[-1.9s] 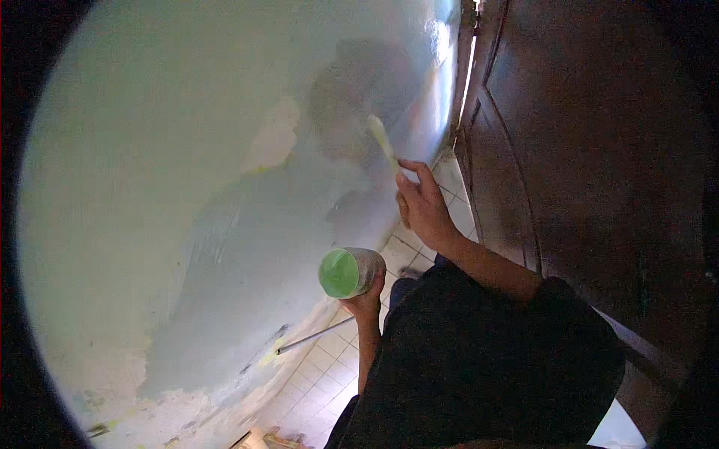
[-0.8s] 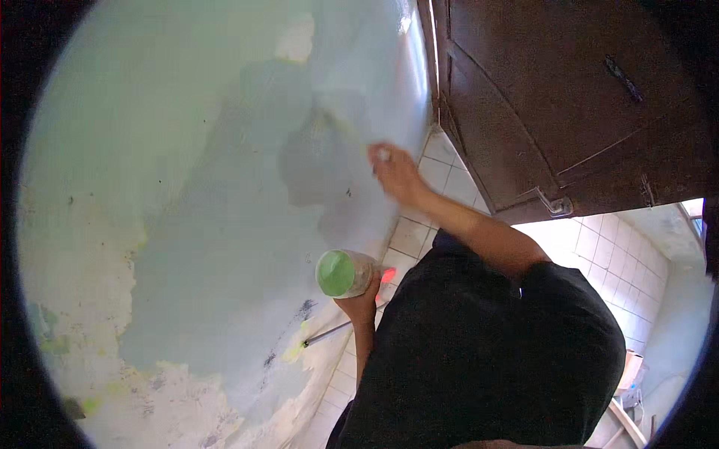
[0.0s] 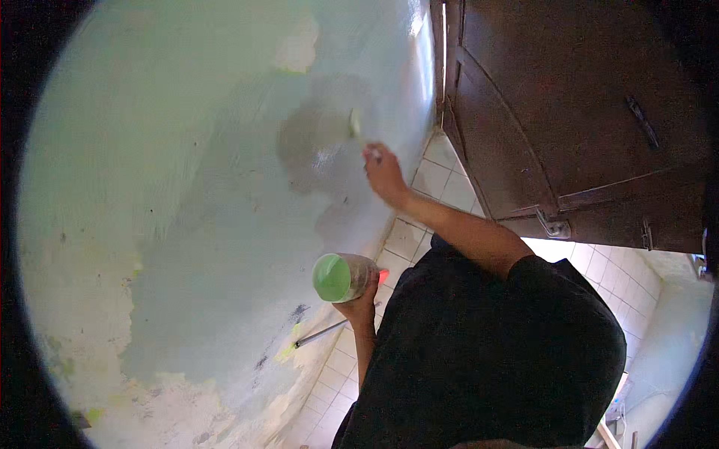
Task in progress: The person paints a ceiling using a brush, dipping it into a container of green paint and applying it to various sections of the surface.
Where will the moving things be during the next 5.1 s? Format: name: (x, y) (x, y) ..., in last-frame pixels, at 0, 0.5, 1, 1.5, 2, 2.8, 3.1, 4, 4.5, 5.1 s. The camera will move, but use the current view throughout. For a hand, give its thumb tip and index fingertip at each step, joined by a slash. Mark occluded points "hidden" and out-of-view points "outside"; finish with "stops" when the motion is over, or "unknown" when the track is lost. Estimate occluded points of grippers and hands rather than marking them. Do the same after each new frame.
small container of green paint: (343, 277) (356, 269) (354, 270) (356, 274) (341, 292) (343, 296) (347, 297) (351, 299) (352, 293) (352, 286)
paintbrush with a pale handle: (362, 137) (405, 124) (374, 170) (354, 205) (345, 227) (345, 190) (356, 171) (369, 130) (330, 165) (321, 183)
left hand: (375, 273)/(341, 265) (385, 267)/(358, 258) (387, 267)/(355, 257) (384, 273)/(350, 263) (376, 284)/(339, 275) (375, 289)/(343, 280) (378, 290)/(344, 281) (383, 291)/(348, 282) (383, 289)/(347, 280) (385, 282)/(348, 271)
right hand: (365, 150)/(364, 150) (407, 133)/(406, 129) (392, 189)/(387, 172) (372, 217)/(364, 208) (361, 235)/(354, 224) (359, 208)/(354, 199) (373, 184)/(370, 173) (376, 159)/(378, 148) (352, 175)/(347, 166) (348, 194)/(345, 181)

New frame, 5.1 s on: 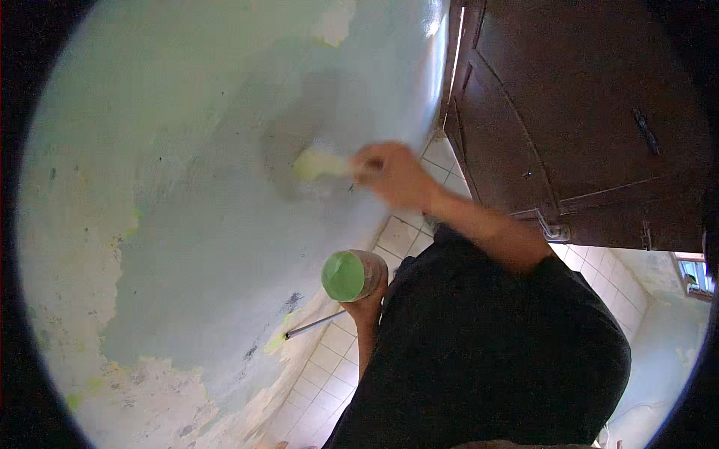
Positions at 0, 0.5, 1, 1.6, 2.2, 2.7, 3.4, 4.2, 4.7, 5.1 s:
small container of green paint: (353, 275) (353, 271) (355, 262) (360, 240) (370, 226) (362, 239) (378, 240) (376, 254) (376, 252) (376, 246)
paintbrush with a pale handle: (333, 165) (336, 173) (432, 29) (427, 15) (375, 91) (408, 15) (378, 73) (375, 88) (328, 156) (410, 22)
left hand: (386, 273)/(349, 260) (386, 267)/(352, 256) (389, 259)/(353, 248) (393, 239)/(356, 226) (402, 227)/(362, 210) (394, 237)/(358, 224) (410, 243)/(372, 225) (408, 255)/(379, 240) (406, 254)/(371, 241) (409, 252)/(371, 236)
right hand: (360, 178)/(357, 165) (361, 182)/(359, 166) (439, 47)/(441, 38) (439, 30)/(439, 21) (398, 103)/(394, 89) (410, 31)/(411, 28) (398, 85)/(398, 76) (397, 100)/(399, 89) (354, 170)/(359, 166) (419, 34)/(428, 32)

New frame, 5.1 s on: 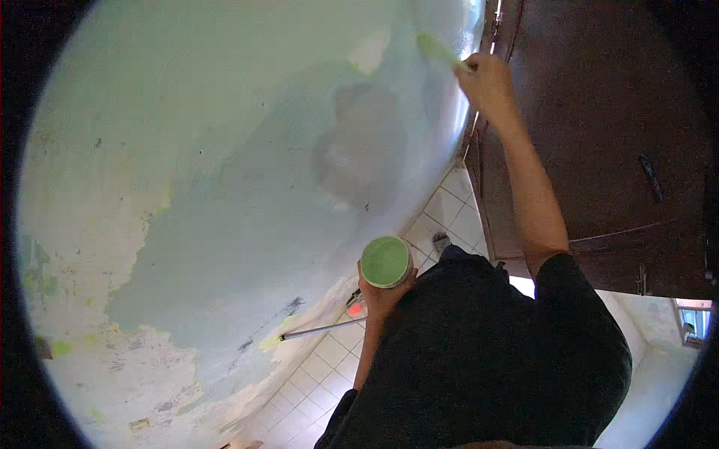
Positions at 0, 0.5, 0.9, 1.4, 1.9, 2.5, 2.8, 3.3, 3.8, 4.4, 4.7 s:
small container of green paint: (385, 262) (390, 251) (391, 249) (388, 243) (383, 248) (389, 240) (404, 236) (398, 246) (383, 269) (378, 262) (367, 250)
paintbrush with a pale handle: (444, 55) (339, 159) (449, 33) (350, 123) (403, 63) (452, 52) (437, 169) (395, 248) (379, 254) (359, 261) (353, 246)
left hand: (415, 272)/(381, 252) (417, 263)/(390, 243) (418, 258)/(394, 240) (420, 254)/(389, 231) (411, 257)/(386, 237) (415, 252)/(385, 230) (417, 254)/(388, 221) (416, 263)/(384, 230) (412, 280)/(379, 249) (403, 277)/(367, 251) (395, 261)/(353, 245)
right hand: (452, 67)/(460, 67) (368, 177)/(374, 172) (452, 51)/(464, 52) (379, 139)/(390, 139) (408, 91)/(414, 97) (466, 67)/(473, 69) (472, 175)/(476, 160) (432, 250)/(425, 239) (386, 280)/(381, 270) (398, 269)/(381, 252) (396, 252)/(383, 237)

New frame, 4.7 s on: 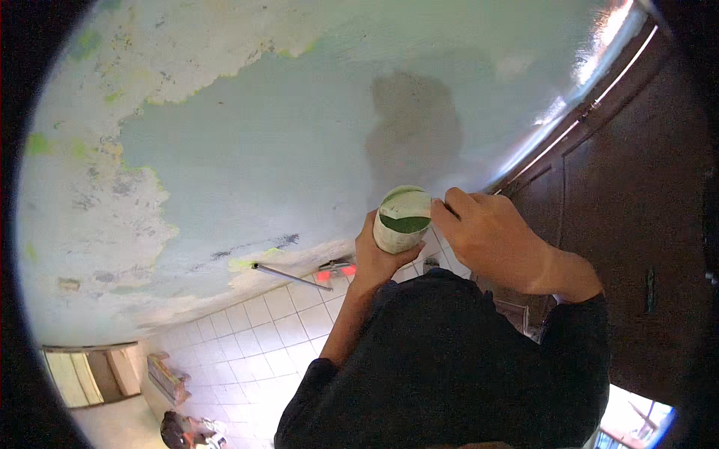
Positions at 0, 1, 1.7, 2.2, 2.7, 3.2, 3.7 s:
small container of green paint: (402, 221) (387, 224) (392, 242) (417, 235) (427, 226) (425, 225) (401, 228)
paintbrush with a pale handle: (416, 207) (413, 197) (426, 200) (458, 203) (466, 192) (541, 122) (493, 112)
left hand: (423, 244)/(391, 210) (413, 242)/(371, 220) (412, 266)/(382, 226) (434, 261)/(407, 221) (446, 253)/(417, 216) (445, 253)/(415, 220) (425, 255)/(395, 222)
right hand: (451, 231)/(447, 213) (437, 197)/(430, 180) (441, 179)/(445, 165) (474, 188)/(468, 188) (482, 182)/(477, 180) (538, 131)/(546, 126) (478, 127)/(489, 121)

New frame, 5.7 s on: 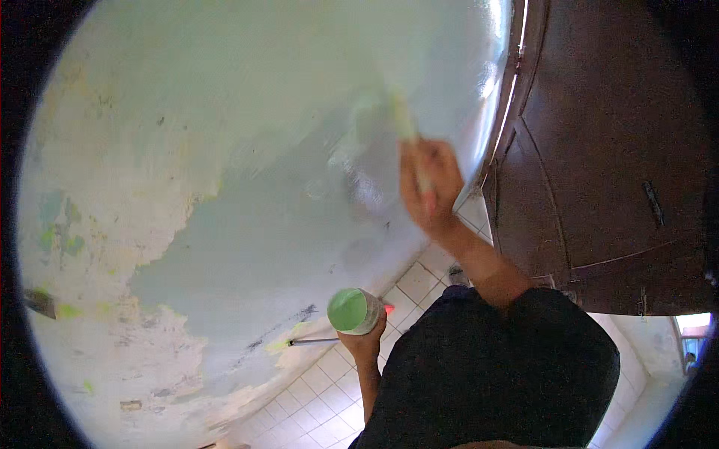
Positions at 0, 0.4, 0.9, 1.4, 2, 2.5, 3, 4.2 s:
small container of green paint: (354, 311) (355, 315) (362, 297) (351, 326) (353, 318) (348, 325) (338, 330) (336, 333)
paintbrush with a pale handle: (410, 140) (286, 261) (410, 97) (242, 293) (315, 155) (276, 182) (199, 294) (349, 171)
left hand: (385, 312)/(356, 300) (386, 309)/(350, 295) (393, 301)/(367, 289) (380, 320)/(346, 308) (379, 322)/(351, 312) (376, 331)/(341, 317) (366, 338)/(334, 324) (364, 334)/(342, 325)
right hand: (399, 165)/(400, 158) (299, 268)/(283, 261) (413, 105)/(409, 100) (261, 313)/(243, 303) (305, 193)/(302, 174) (284, 190)/(271, 188) (214, 302)/(193, 304) (356, 184)/(345, 181)

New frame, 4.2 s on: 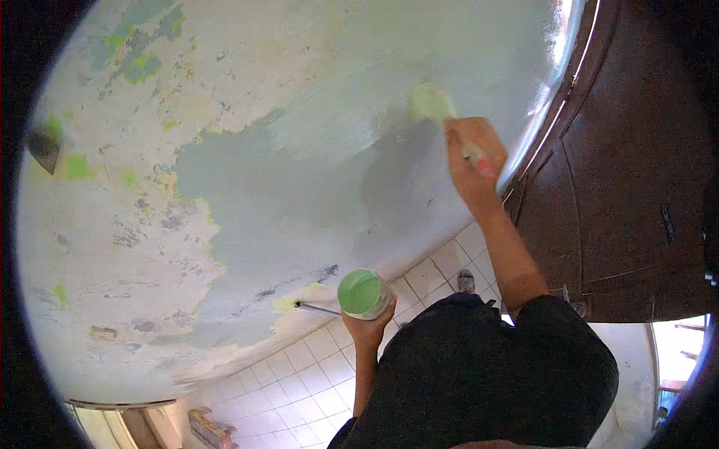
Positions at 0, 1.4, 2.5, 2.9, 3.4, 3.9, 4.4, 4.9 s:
small container of green paint: (364, 294) (378, 292) (368, 309) (369, 324) (387, 320) (405, 312) (447, 292) (454, 296)
paintbrush with a pale handle: (447, 121) (340, 225) (443, 151) (402, 177) (459, 154) (429, 218) (522, 263) (469, 296)
left hand: (394, 300)/(370, 288) (406, 297)/(383, 282) (396, 313)/(370, 300) (399, 321)/(366, 311) (417, 318)/(389, 308) (434, 317)/(407, 303) (464, 306)/(434, 280) (476, 309)/(443, 280)
right hand: (447, 136)/(443, 128) (355, 234)/(349, 228) (446, 165)/(443, 159) (393, 201)/(392, 189) (454, 169)/(454, 167) (426, 223)/(429, 216) (525, 275)/(526, 256) (480, 302)/(476, 292)

